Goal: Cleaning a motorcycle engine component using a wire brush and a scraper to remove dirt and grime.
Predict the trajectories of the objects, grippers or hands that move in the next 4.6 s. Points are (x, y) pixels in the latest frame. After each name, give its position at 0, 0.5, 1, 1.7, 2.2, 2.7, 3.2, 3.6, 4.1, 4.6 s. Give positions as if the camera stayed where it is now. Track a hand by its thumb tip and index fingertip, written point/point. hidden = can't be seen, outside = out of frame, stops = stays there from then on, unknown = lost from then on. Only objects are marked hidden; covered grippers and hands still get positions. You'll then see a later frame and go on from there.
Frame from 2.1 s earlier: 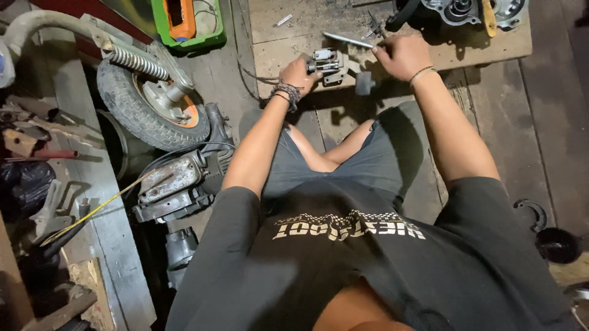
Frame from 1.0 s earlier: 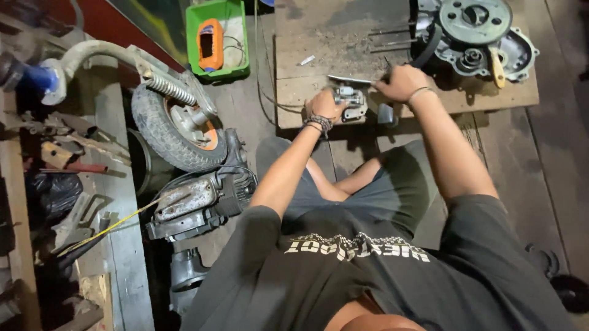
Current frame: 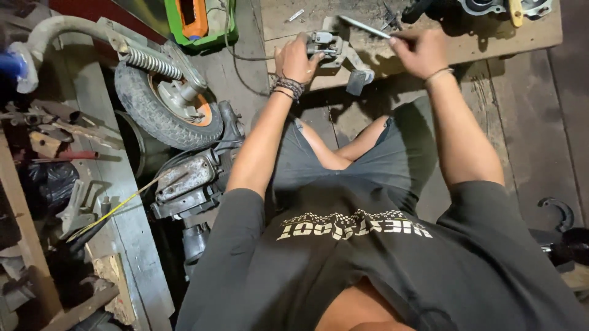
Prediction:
metal brake pedal assembly with cable: (331, 48) (331, 54) (330, 58) (336, 43) (340, 52) (334, 57) (339, 56) (339, 57) (335, 62) (340, 62)
wire brush with red and white handle: (373, 30) (400, 23) (363, 38) (373, 44) (369, 29) stops
thin metal scraper with black handle: (401, 32) (401, 32) (401, 32) (401, 32) (401, 28) (410, 35) (385, 45) (377, 45) (371, 50) (374, 52)
left hand: (320, 53)/(307, 38) (318, 62)/(306, 47) (320, 56)/(309, 43) (321, 50)/(309, 31) (328, 59)/(317, 40) (323, 67)/(309, 56) (328, 63)/(312, 48) (329, 61)/(315, 46) (329, 66)/(311, 57) (334, 68)/(319, 52)
right hand: (390, 40)/(394, 32) (421, 37)/(427, 31) (384, 44)/(393, 42) (376, 49)/(379, 35) (408, 41)/(415, 37) (419, 53)/(424, 49) (408, 54)/(409, 47) (394, 46)/(397, 43) (388, 41)/(389, 34) (399, 43)/(397, 35)

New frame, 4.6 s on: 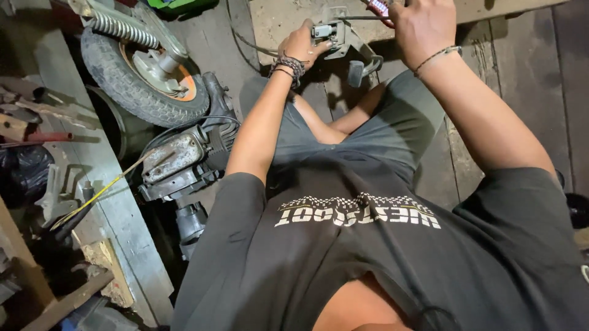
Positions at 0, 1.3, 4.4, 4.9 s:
thin metal scraper with black handle: (372, 18) (377, 18) (350, 25) hidden
right hand: (397, 13)/(395, 3) (398, 21)/(397, 13) (373, 27)/(376, 24) (377, 8)/outside

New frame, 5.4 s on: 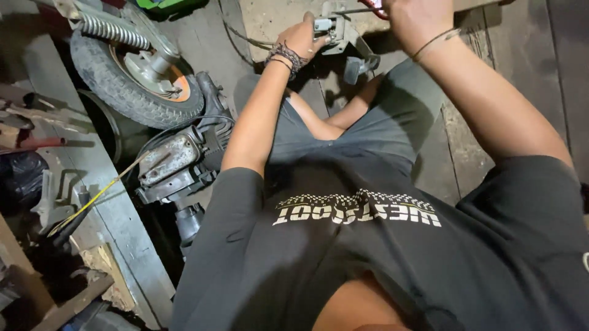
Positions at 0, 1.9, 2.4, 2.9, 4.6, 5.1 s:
thin metal scraper with black handle: hidden (369, 14) hidden hidden (346, 17) hidden

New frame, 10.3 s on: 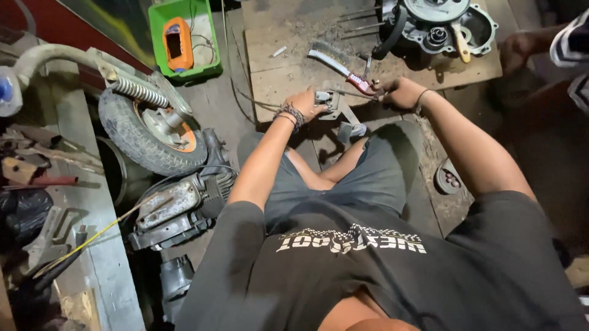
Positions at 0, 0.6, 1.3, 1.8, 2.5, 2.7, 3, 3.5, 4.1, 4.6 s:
metal brake pedal assembly with cable: (330, 103) (334, 107) (335, 102) (338, 99) (338, 100) (332, 103) (332, 117) (333, 115) (337, 108) (333, 113)
left hand: (325, 106)/(310, 96) (328, 110)/(312, 97) (328, 104)/(314, 89) (330, 102)/(318, 85) (331, 104)/(319, 89) (325, 109)/(315, 98) (326, 120)/(311, 111) (326, 119)/(312, 109) (329, 112)/(315, 101) (326, 118)/(311, 106)
right hand: (380, 95)/(380, 98) (390, 95)/(384, 88) (387, 92)/(385, 87) (379, 89)/(369, 79) (386, 89)/(393, 89) (390, 87)/(393, 92) (388, 101)/(385, 101) (390, 101)/(388, 99) (388, 96)/(389, 94) (382, 104)/(379, 100)

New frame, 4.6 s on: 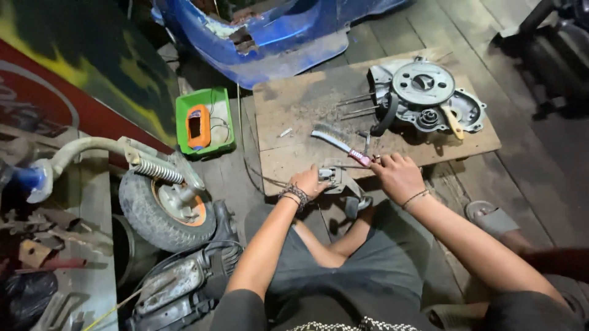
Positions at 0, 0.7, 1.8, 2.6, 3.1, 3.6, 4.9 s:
right hand: (378, 171)/(375, 167) (381, 172)/(379, 168) (382, 175)/(381, 170) (384, 171)/(382, 169) (385, 175)/(381, 168) (389, 176)/(385, 170) (379, 165)/(377, 167)

